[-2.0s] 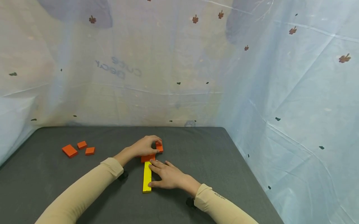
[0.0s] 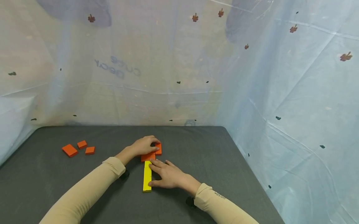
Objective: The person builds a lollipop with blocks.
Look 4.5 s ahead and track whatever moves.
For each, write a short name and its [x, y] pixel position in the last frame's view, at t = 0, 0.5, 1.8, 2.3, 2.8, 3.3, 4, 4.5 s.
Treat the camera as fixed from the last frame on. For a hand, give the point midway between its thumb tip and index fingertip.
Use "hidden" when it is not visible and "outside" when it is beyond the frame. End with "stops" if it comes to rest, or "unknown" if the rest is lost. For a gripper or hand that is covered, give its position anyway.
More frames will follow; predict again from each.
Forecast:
small orange square block: [90, 150] [90, 150] [90, 150] [90, 150] [90, 150] [100, 145] [131, 139] [143, 143]
left hand: [157, 147] [153, 142] [79, 149] [87, 150] [89, 151] [98, 146] [130, 141] [142, 145]

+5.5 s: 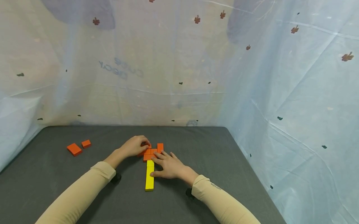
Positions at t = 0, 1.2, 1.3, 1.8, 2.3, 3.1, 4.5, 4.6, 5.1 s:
small orange square block: [86, 144] [86, 144] [86, 144] [86, 144] [86, 144] [86, 144] [97, 140] [100, 140] [120, 140]
left hand: [147, 147] [148, 147] [148, 147] [137, 139] [110, 135] [84, 140] [95, 141] [98, 141] [119, 142]

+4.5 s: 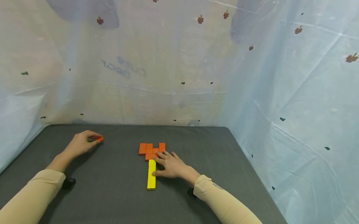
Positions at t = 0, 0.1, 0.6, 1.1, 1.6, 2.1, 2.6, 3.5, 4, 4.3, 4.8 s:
small orange square block: [99, 139] [102, 139] [123, 139] [139, 140] [151, 141] [155, 144] stops
left hand: [97, 140] [100, 140] [121, 141] [138, 142] [150, 143] [154, 145] [155, 147] [145, 137] [121, 134] [104, 137] [81, 143]

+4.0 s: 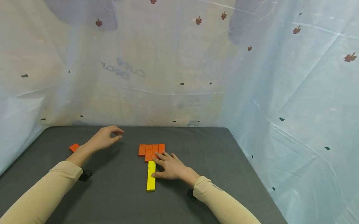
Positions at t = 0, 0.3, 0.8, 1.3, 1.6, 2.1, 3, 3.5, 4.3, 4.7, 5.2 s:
orange rectangular block: [75, 148] [75, 148] [75, 148] [77, 149] [77, 149] [80, 150] [101, 142] [124, 136] [148, 137] [151, 140] [152, 141]
left hand: [120, 136] [103, 139] [80, 144] [73, 148] [74, 148] [73, 151] [95, 144] [119, 138] [143, 139] [147, 140] [148, 141]

